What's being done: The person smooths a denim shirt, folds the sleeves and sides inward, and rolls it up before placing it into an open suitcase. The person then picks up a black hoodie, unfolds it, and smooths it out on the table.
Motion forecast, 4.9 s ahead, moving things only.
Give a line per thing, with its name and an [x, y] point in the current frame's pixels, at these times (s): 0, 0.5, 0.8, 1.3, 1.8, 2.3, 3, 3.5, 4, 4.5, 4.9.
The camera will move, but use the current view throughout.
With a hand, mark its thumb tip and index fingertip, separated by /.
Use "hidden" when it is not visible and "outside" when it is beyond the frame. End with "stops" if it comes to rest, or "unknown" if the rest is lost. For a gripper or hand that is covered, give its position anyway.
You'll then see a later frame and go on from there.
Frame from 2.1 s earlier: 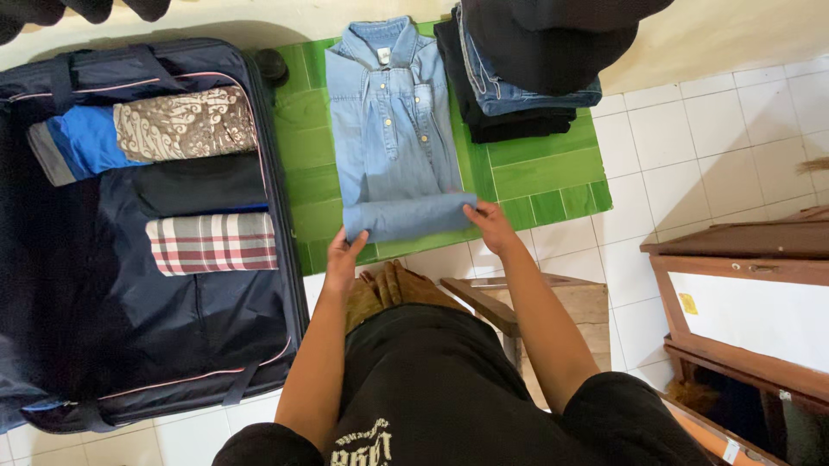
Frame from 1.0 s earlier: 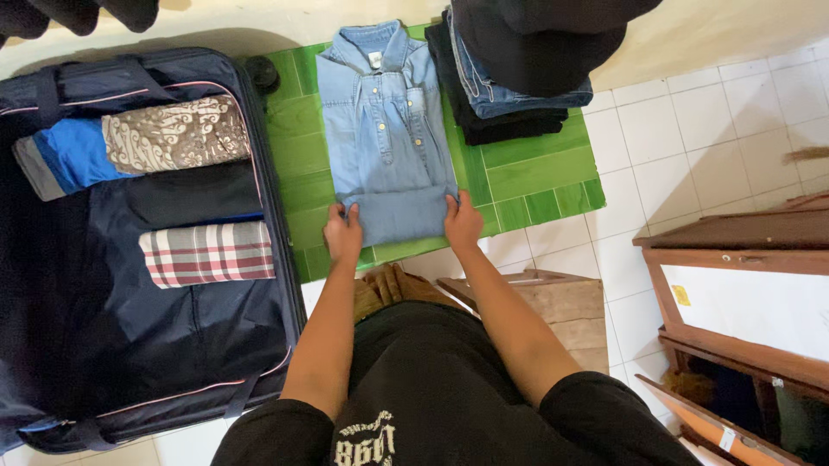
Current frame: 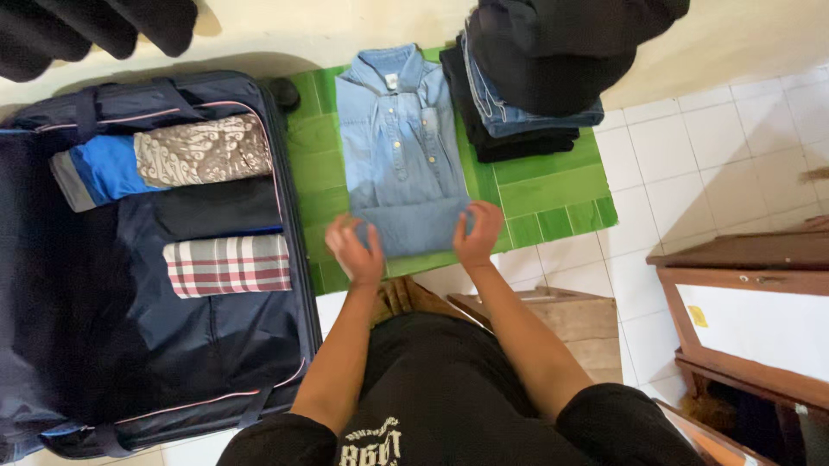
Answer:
light blue denim shirt: [402, 155] [396, 154] [396, 151] [397, 157] [393, 156] [400, 151] [397, 154] [398, 192] [397, 188] [390, 171] [390, 165]
left hand: [372, 228]/[363, 223] [410, 242]/[401, 209] [407, 249]/[368, 209] [417, 269]/[400, 207] [408, 271]/[386, 208] [412, 256]/[393, 201] [382, 251]/[393, 211] [381, 299]/[386, 260] [363, 290]/[363, 264] [354, 243]/[349, 243] [357, 216]/[347, 226]
right hand: [459, 214]/[465, 207] [416, 229]/[424, 196] [436, 221]/[462, 189] [400, 235]/[412, 200] [433, 227]/[450, 195] [419, 255]/[433, 205] [442, 245]/[431, 209] [474, 274]/[446, 241] [463, 261]/[451, 244] [450, 216]/[456, 215] [447, 194]/[458, 198]

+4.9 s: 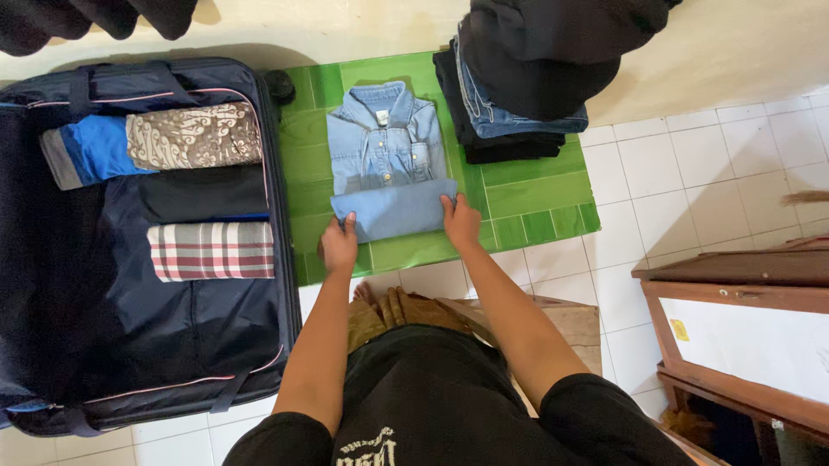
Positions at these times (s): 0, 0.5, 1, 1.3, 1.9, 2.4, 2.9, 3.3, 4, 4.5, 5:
light blue denim shirt: [389, 166] [391, 165] [392, 163] [393, 158] [394, 158] [389, 161] [387, 162] [391, 163] [390, 185] [391, 175] [386, 167]
left hand: [353, 214]/[343, 223] [355, 214]/[329, 209] [388, 207]/[383, 187] [387, 204]/[377, 180] [394, 202]/[383, 175] [390, 206]/[388, 179] [385, 239]/[393, 196] [377, 227]/[393, 196] [356, 257]/[375, 223] [361, 222]/[348, 213] [349, 186]/[337, 190]
right hand: [443, 198]/[453, 203] [446, 195]/[462, 185] [403, 209]/[406, 184] [398, 207]/[403, 173] [408, 206]/[409, 178] [399, 214]/[409, 181] [395, 226]/[406, 184] [427, 231]/[409, 197] [445, 254]/[425, 219] [442, 215]/[443, 199] [433, 171]/[441, 171]

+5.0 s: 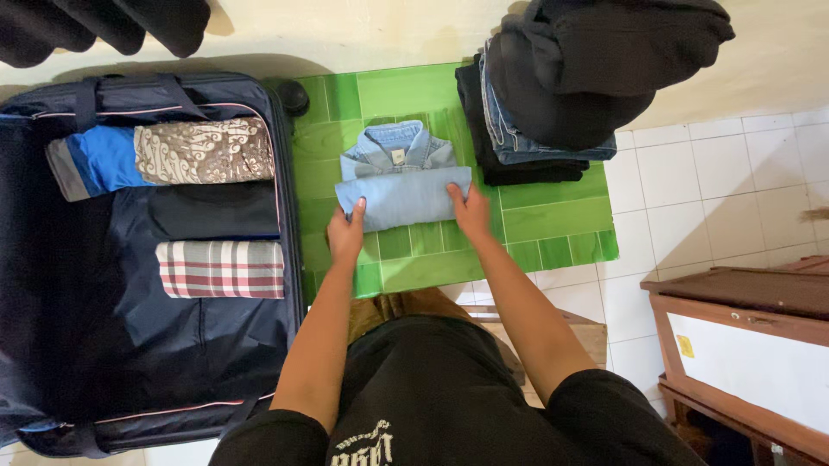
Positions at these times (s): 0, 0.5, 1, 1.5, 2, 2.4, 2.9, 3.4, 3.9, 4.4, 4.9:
light blue denim shirt: [402, 181] [403, 179] [406, 212] [406, 211] [405, 187] [406, 200] [404, 210] [404, 209] [408, 209] stops
left hand: [364, 201]/[351, 202] [366, 196]/[353, 198] [357, 284]/[370, 262] [378, 191]/[357, 136] [368, 146]/[360, 127] [359, 163]/[364, 153] [357, 197]/[391, 170] [413, 199]/[405, 159] [409, 198]/[408, 159] [403, 205]/[397, 151] [405, 206]/[416, 163]
right hand: [449, 187]/[458, 186] [447, 182]/[454, 183] [481, 262]/[460, 256] [424, 173]/[430, 126] [426, 138]/[427, 119] [450, 156]/[417, 139] [448, 193]/[421, 184] [409, 200]/[406, 158] [411, 197]/[410, 152] [412, 196]/[422, 148] [416, 200]/[432, 152]

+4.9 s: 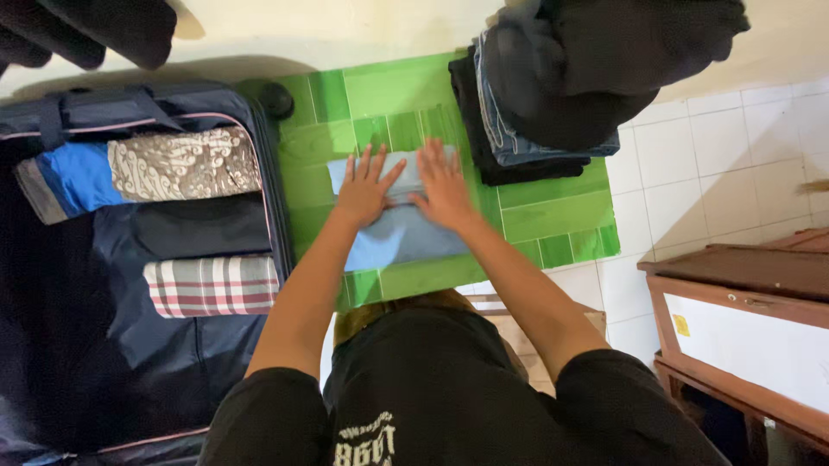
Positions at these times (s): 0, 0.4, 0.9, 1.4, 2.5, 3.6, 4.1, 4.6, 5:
light blue denim shirt: [402, 210] [395, 202] [391, 203] [392, 208] [394, 201] [388, 197] [390, 166] [388, 175] [398, 194]
left hand: [394, 205]/[403, 161] [398, 198]/[413, 173] [392, 269]/[378, 202] [380, 275]/[384, 209] [393, 189]/[419, 157] [374, 191]/[375, 183] [364, 199]/[329, 178] [341, 181]/[340, 203] [382, 240]/[359, 206]
right hand: [405, 199]/[419, 150] [415, 259]/[394, 218] [423, 257]/[405, 203] [434, 265]/[408, 211] [435, 248]/[414, 212] [437, 206]/[429, 193] [435, 151]/[438, 151] [433, 160]/[440, 160] [443, 231]/[446, 194]

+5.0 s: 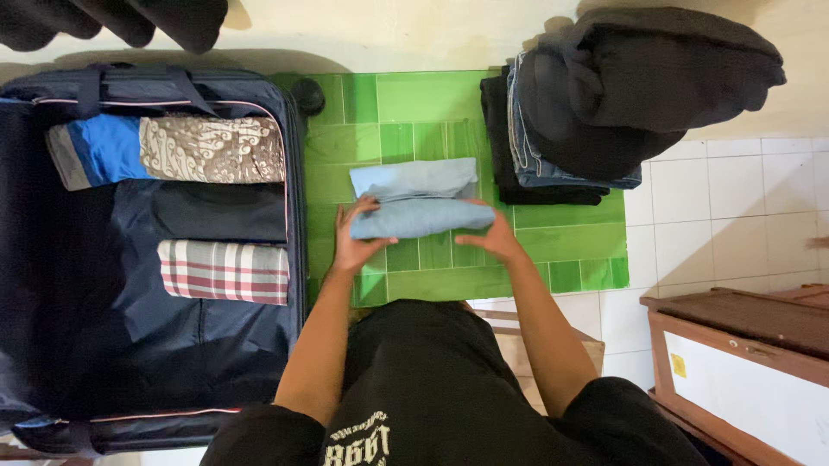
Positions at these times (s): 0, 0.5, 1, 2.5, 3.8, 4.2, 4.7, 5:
light blue denim shirt: [418, 201] [414, 203] [404, 189] [416, 197] [419, 199] [421, 199] stops
left hand: [397, 243]/[379, 208] [389, 245]/[382, 215] [365, 190]/[361, 201] [408, 209]/[399, 172] [428, 191]/[432, 173] [427, 192]/[435, 163] [446, 181]/[436, 183] [445, 185]/[438, 185]
right hand: [458, 243]/[466, 206] [457, 248]/[455, 207] [409, 199]/[422, 169] [427, 208]/[436, 168] [433, 182]/[439, 165] [434, 194]/[449, 169] [428, 200]/[445, 179] [430, 200]/[445, 182]

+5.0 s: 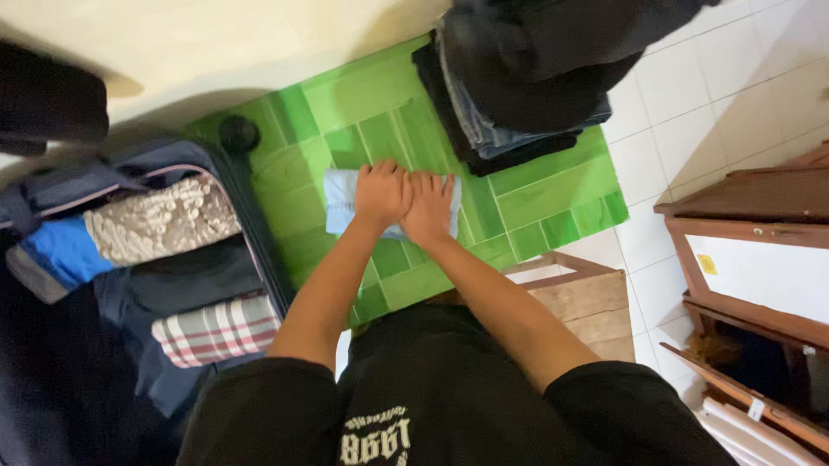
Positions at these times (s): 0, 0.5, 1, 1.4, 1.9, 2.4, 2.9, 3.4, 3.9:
light blue denim shirt: [392, 205] [394, 211] [362, 273] [213, 368] [197, 352] [92, 361] [100, 363] [68, 381] [92, 372]
left hand: [409, 180]/[402, 181] [391, 200]/[338, 172] [338, 274]/[317, 246] [171, 356]/[165, 336] [163, 338]/[167, 334] [133, 402]/[135, 379] [148, 378]/[154, 374] [137, 369]/[100, 384] [164, 330]/[105, 340]
right hand: [399, 198]/[409, 175] [429, 204]/[457, 179] [429, 227]/[420, 218] [284, 355]/[272, 286] [259, 336]/[220, 297] [95, 301]/[51, 278] [73, 318]/[39, 308] [100, 355]/[66, 346] [114, 329]/[72, 309]

